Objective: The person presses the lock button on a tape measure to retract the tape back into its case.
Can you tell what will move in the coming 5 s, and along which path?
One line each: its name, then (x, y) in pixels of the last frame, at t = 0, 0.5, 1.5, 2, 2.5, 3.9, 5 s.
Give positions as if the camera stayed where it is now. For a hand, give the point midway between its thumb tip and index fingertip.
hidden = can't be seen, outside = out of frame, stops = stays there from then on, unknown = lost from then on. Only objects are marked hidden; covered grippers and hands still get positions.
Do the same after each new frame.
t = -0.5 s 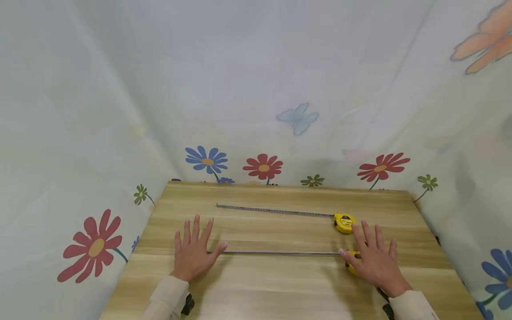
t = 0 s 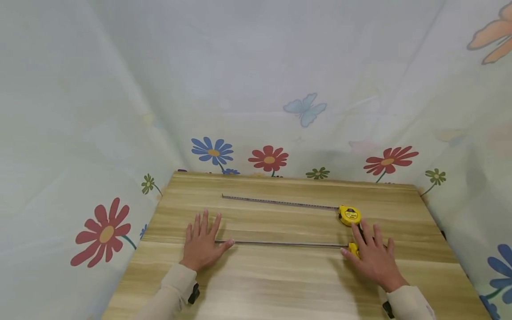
yellow tape measure: (353, 250) (353, 250) (356, 253) (357, 256) (363, 251) (375, 234) (379, 228)
left hand: (222, 226) (221, 232) (210, 236) (208, 237) (204, 232) (186, 210) (181, 207)
right hand: (340, 234) (337, 240) (342, 248) (342, 252) (347, 248) (356, 232) (358, 238)

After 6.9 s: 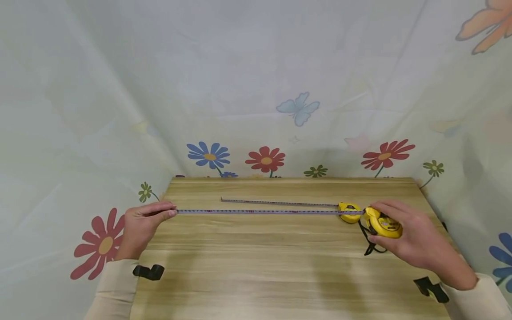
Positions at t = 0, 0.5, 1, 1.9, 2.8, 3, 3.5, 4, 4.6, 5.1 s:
left hand: (171, 207) (171, 207) (175, 207) (174, 209) (176, 210) (176, 210) (178, 211) stops

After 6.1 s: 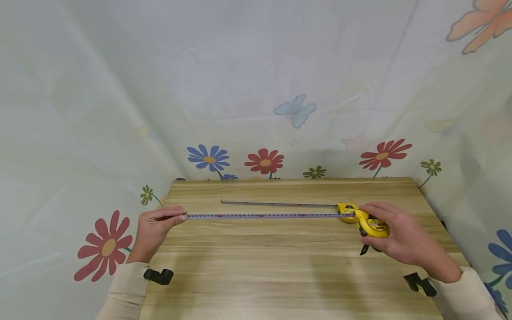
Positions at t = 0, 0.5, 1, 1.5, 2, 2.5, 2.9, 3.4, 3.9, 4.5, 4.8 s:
left hand: (183, 213) (184, 212) (187, 212) (188, 210) (189, 210) (189, 210) stops

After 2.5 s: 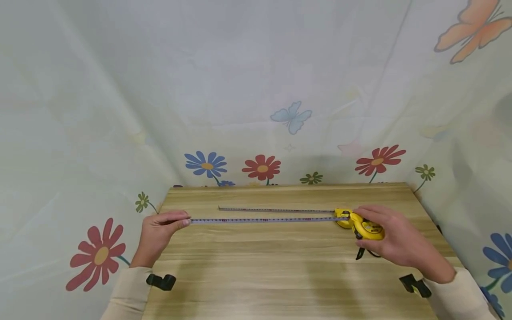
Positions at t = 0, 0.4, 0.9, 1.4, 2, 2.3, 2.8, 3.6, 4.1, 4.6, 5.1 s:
yellow tape measure: (366, 227) (365, 228) (364, 227) (364, 226) (361, 224) stops
left hand: (186, 216) (187, 217) (187, 217) (190, 214) (191, 214) (190, 215) (190, 217) (193, 216) (195, 216) (197, 215) (201, 215)

